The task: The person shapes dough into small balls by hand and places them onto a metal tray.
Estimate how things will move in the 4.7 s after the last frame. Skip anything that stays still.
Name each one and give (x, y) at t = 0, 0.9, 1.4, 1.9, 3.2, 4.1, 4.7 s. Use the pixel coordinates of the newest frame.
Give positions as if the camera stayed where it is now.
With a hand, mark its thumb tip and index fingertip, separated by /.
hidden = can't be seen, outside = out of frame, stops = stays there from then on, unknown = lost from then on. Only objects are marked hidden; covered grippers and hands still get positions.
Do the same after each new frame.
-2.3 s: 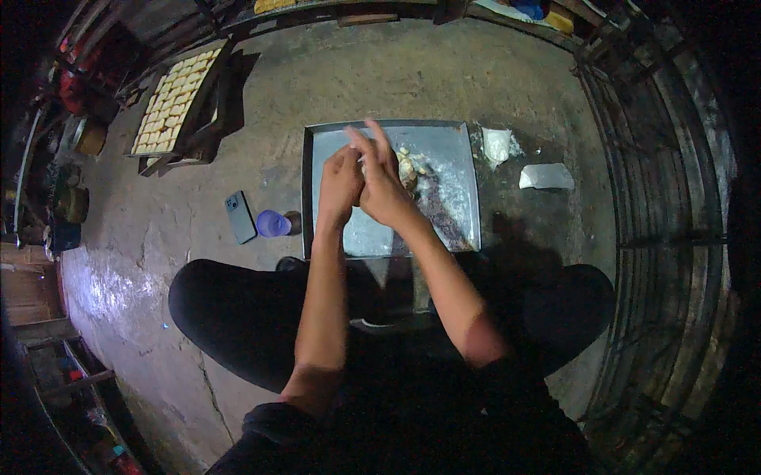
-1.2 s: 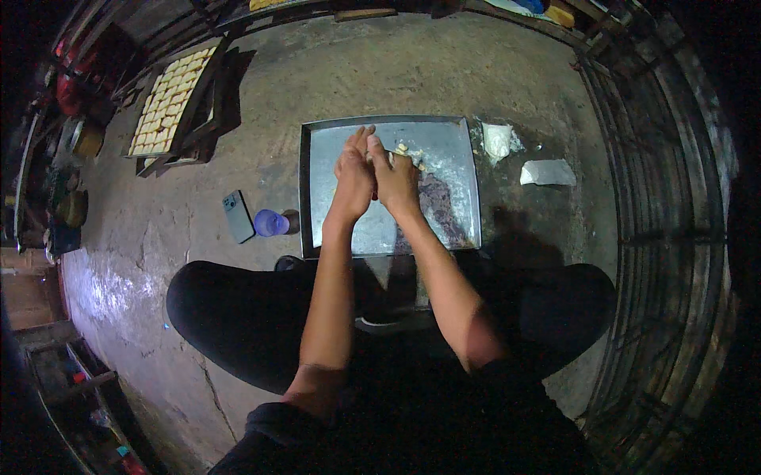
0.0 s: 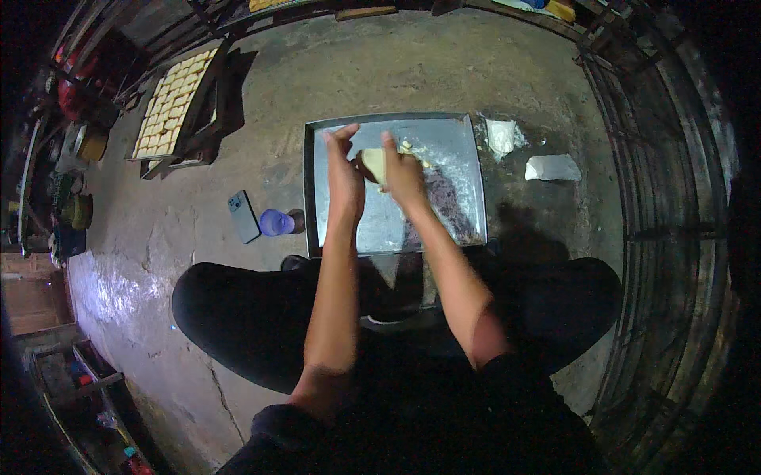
large lump of pale dough: (373, 165) (325, 196) (351, 162) (314, 178) (416, 167) (382, 163) (444, 156)
left hand: (319, 140)/(350, 131) (286, 152)/(303, 169) (313, 128)/(345, 145) (259, 144)/(296, 114) (387, 152)/(419, 140) (346, 131)/(362, 108) (424, 162)/(429, 140)
right hand: (381, 137)/(375, 168) (328, 182)/(344, 203) (367, 140)/(355, 138) (342, 167)/(331, 150) (435, 135)/(440, 119) (412, 141)/(379, 137) (481, 107)/(471, 105)

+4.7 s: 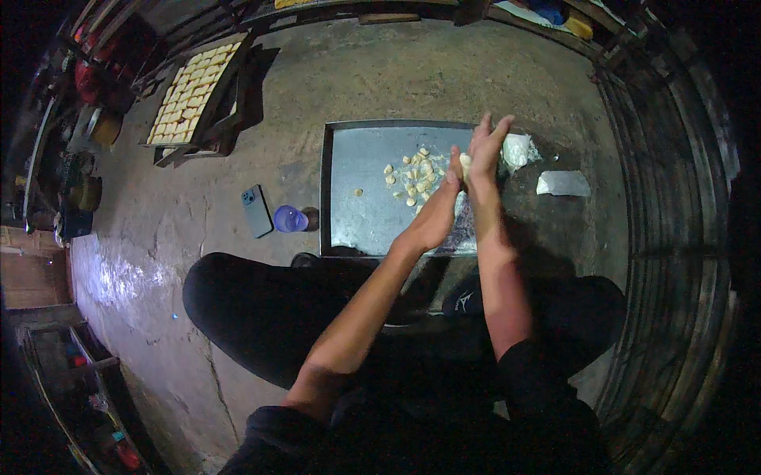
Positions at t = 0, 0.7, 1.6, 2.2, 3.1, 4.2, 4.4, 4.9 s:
large lump of pale dough: (464, 165) (411, 158) (385, 168) (336, 183) (337, 188) (400, 156) (363, 158) (350, 196)
left hand: (447, 169)/(451, 148) (377, 146)/(418, 132) (340, 132)/(382, 150) (263, 130)/(286, 161) (274, 145)/(283, 155) (370, 145)/(408, 152) (337, 141)/(362, 142) (276, 149)/(290, 164)
right hand: (502, 120)/(491, 118) (442, 118)/(434, 111) (443, 108)/(408, 101) (331, 200)/(351, 194) (346, 191)/(355, 202) (393, 159)/(399, 162) (364, 177)/(376, 174) (355, 221)/(373, 212)

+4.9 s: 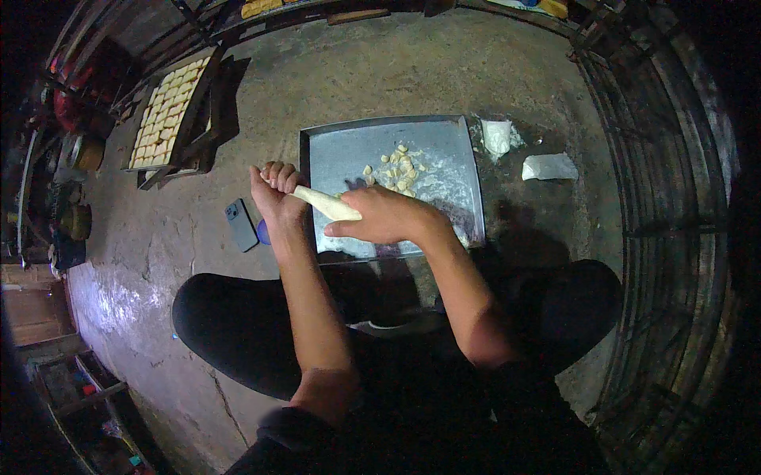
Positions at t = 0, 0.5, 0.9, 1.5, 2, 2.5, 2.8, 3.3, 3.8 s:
large lump of pale dough: (325, 204) (334, 201) (351, 200) (364, 188) (372, 175) (371, 144) (308, 168) (380, 172) (307, 161)
left hand: (248, 164)/(263, 178) (270, 165)/(276, 179) (293, 177)/(293, 189) (294, 183)/(319, 168) (354, 149)/(383, 146) (332, 160)/(383, 131) (268, 169)/(338, 113) (358, 167)/(378, 118) (236, 164)/(303, 108)
right hand: (330, 231)/(349, 219) (348, 226)/(369, 216) (358, 224)/(380, 216) (370, 208)/(389, 198) (367, 189)/(381, 187) (391, 121)/(380, 121) (329, 159)/(345, 121) (429, 116)/(399, 108) (316, 182)/(326, 147)

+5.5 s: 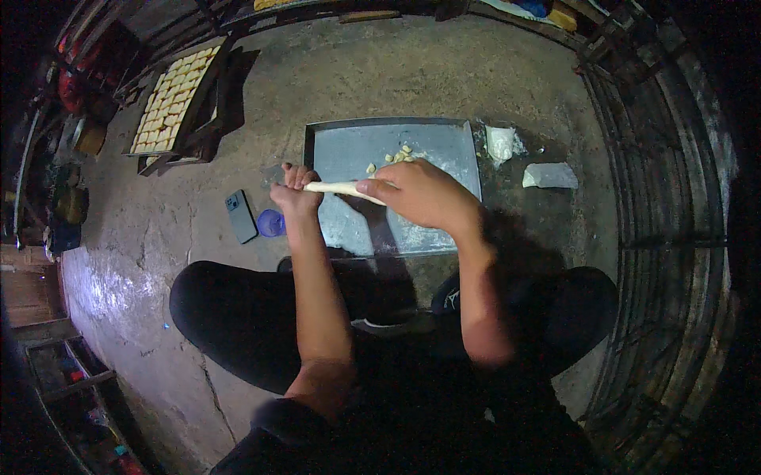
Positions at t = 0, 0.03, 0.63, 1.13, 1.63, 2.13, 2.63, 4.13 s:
large lump of pale dough: (342, 189) (345, 186) (410, 163) (383, 168) (417, 161) (437, 160) (364, 163) (419, 163)
left hand: (272, 181)/(286, 165) (274, 180)/(289, 164) (372, 150)/(409, 159) (351, 144)/(373, 144) (405, 142)/(424, 168) (410, 148)/(427, 135) (349, 128)/(394, 124) (389, 135)/(410, 129)
right hand: (361, 188)/(387, 197) (366, 185)/(391, 195) (407, 177)/(417, 170) (392, 161)/(400, 143) (424, 114)/(423, 116) (478, 118)/(457, 145) (372, 128)/(387, 104) (437, 115)/(423, 147)

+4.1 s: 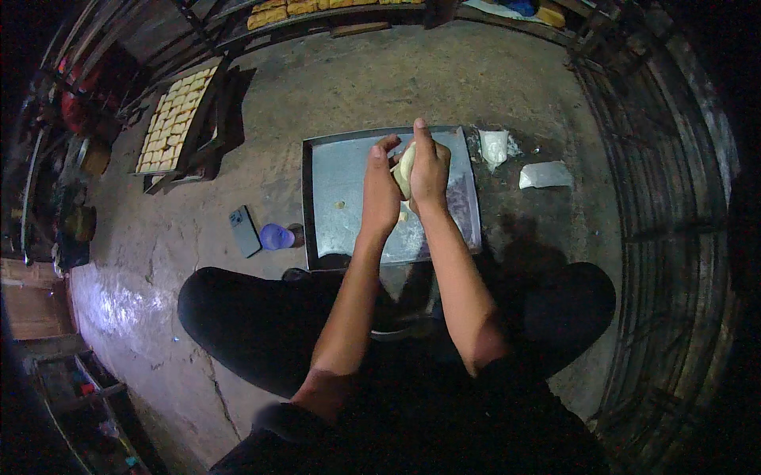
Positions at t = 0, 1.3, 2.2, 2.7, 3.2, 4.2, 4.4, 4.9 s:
large lump of pale dough: (405, 171) (380, 169) (355, 180) (391, 182) (429, 214) (447, 213) stops
small piece of dough: (340, 204) (340, 204) (340, 204) (340, 204) (340, 204) (340, 191) (342, 185) (348, 168)
left hand: (375, 147)/(396, 139) (352, 158)/(372, 150) (333, 170)/(364, 179) (373, 166)/(386, 163) (351, 214)/(349, 221) (340, 206)/(327, 202) (341, 206)/(333, 201) (333, 178)/(344, 178)
right hand: (420, 123)/(409, 156) (389, 151)/(380, 159) (354, 181)/(366, 155) (397, 159)/(393, 172) (442, 187)/(433, 205) (418, 215)/(425, 202) (387, 222)/(386, 218) (388, 184)/(382, 182)

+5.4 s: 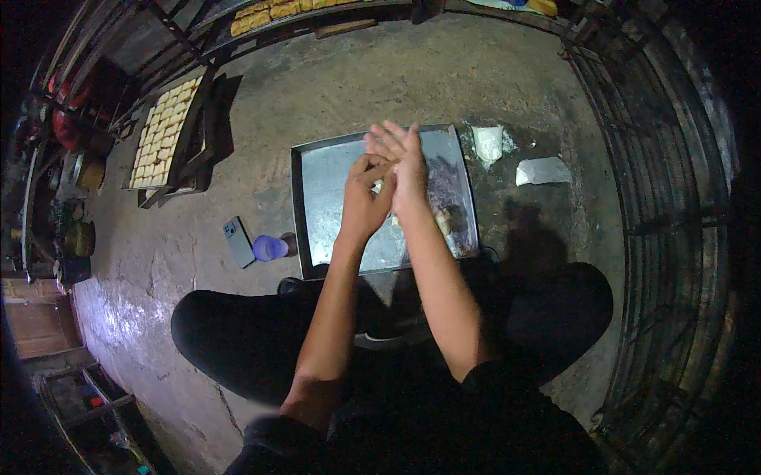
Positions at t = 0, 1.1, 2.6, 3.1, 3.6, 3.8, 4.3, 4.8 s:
left hand: (395, 170)/(396, 168) (272, 162)/(324, 118) (249, 159)/(297, 108) (298, 153)/(353, 106) (312, 154)/(351, 112) (246, 162)/(285, 120) (271, 148)/(314, 112) (246, 161)/(284, 108)
right hand: (419, 126)/(386, 125) (365, 161)/(391, 104) (318, 199)/(345, 125) (388, 153)/(412, 103) (379, 162)/(400, 96) (299, 241)/(320, 133) (307, 236)/(330, 119) (310, 246)/(325, 126)

